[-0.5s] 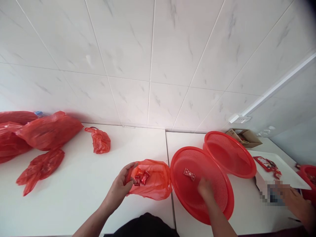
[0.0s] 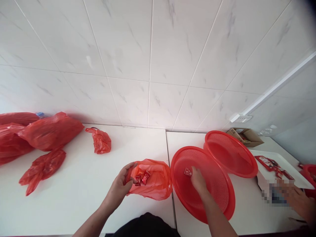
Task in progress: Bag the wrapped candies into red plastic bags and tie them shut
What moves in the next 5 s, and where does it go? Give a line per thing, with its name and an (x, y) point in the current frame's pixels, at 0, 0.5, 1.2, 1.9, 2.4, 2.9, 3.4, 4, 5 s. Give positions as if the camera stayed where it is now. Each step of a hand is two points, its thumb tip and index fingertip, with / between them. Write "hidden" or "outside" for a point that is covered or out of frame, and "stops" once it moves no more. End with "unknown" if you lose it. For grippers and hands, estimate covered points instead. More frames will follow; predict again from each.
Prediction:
red plastic bag: (151, 178) (150, 179) (149, 179) (146, 178) (153, 177) (152, 175) (151, 175) (148, 174) (145, 171)
red and white wrapped candy: (183, 170) (178, 167) (137, 170) (137, 170) hidden hidden hidden hidden hidden
left hand: (133, 181)/(135, 164) (132, 183)/(135, 164) (130, 181)/(133, 163) (125, 178)/(126, 162) (144, 175)/(152, 157) (135, 170)/(142, 153) (125, 170)/(135, 155) (122, 165)/(126, 152) (139, 179)/(137, 163)

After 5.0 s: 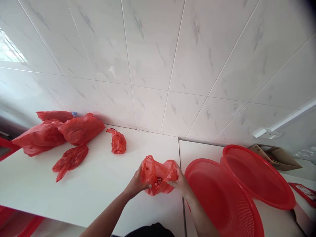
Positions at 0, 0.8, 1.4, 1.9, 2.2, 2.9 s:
red plastic bag: (159, 176) (160, 185) (159, 200) (157, 197) (158, 191) (158, 189)
left hand: (154, 184)/(152, 167) (152, 169)/(150, 179) (164, 189)/(165, 177) (157, 174)/(160, 184) (159, 180)/(164, 180) (137, 189)/(136, 191)
right hand: (167, 180)/(171, 161) (171, 180)/(168, 172) (160, 176)/(161, 187) (160, 185)/(158, 181) (161, 183)/(160, 182) (176, 178)/(175, 175)

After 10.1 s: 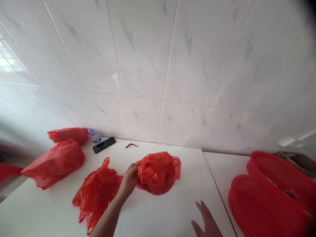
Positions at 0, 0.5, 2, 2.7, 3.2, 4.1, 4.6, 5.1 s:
red bag stuffed with bags: (158, 172) (162, 206) (160, 151) (161, 154) stops
red plastic bag: hidden hidden hidden outside (202, 218) (204, 215) (208, 218) (210, 224)
left hand: (139, 174)/(143, 171) (154, 187)/(156, 173) (162, 155)/(169, 147) (180, 222)/(178, 208) (194, 199)/(187, 195) (179, 223)/(181, 216) (176, 196)/(176, 205) (188, 211)/(183, 209)

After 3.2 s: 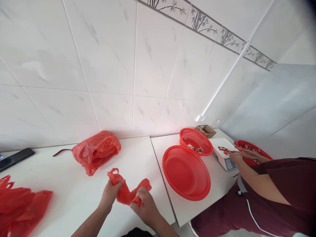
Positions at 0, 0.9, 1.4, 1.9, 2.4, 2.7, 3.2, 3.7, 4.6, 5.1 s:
red plastic bag: (128, 191) (136, 188) (135, 189) (134, 192) (129, 188) (129, 196) (131, 193) (138, 152) (128, 195) (127, 191)
left hand: (124, 179)/(122, 179) (112, 206)/(115, 199) (108, 184)/(108, 192) (115, 191)/(110, 191) (108, 178)/(106, 184) (108, 179)/(107, 186) (104, 182)/(103, 191) (110, 181)/(107, 186) (116, 193)/(116, 192) (114, 184)/(111, 194)
right hand: (133, 204)/(137, 203) (155, 184)/(153, 186) (155, 183)/(156, 184) (154, 178)/(152, 182) (152, 173)/(151, 180) (153, 180)/(151, 182) (153, 184)/(150, 179) (158, 170)/(158, 160) (146, 190)/(143, 174) (143, 178)/(141, 168)

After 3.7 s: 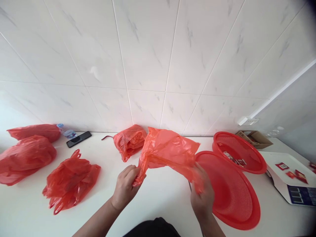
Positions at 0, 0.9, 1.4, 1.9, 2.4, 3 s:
red plastic bag: (169, 153) (156, 192) (155, 187) (156, 188) (158, 194) (152, 194)
left hand: (142, 175)/(140, 179) (146, 186)/(146, 185) (144, 177)/(141, 185) (136, 175)/(138, 181) (142, 194)/(149, 186) (147, 188)/(153, 186)
right hand: (191, 178)/(190, 166) (173, 192)/(170, 173) (170, 179)/(169, 167) (161, 186)/(161, 190) (161, 202)/(157, 191) (162, 192)/(161, 192)

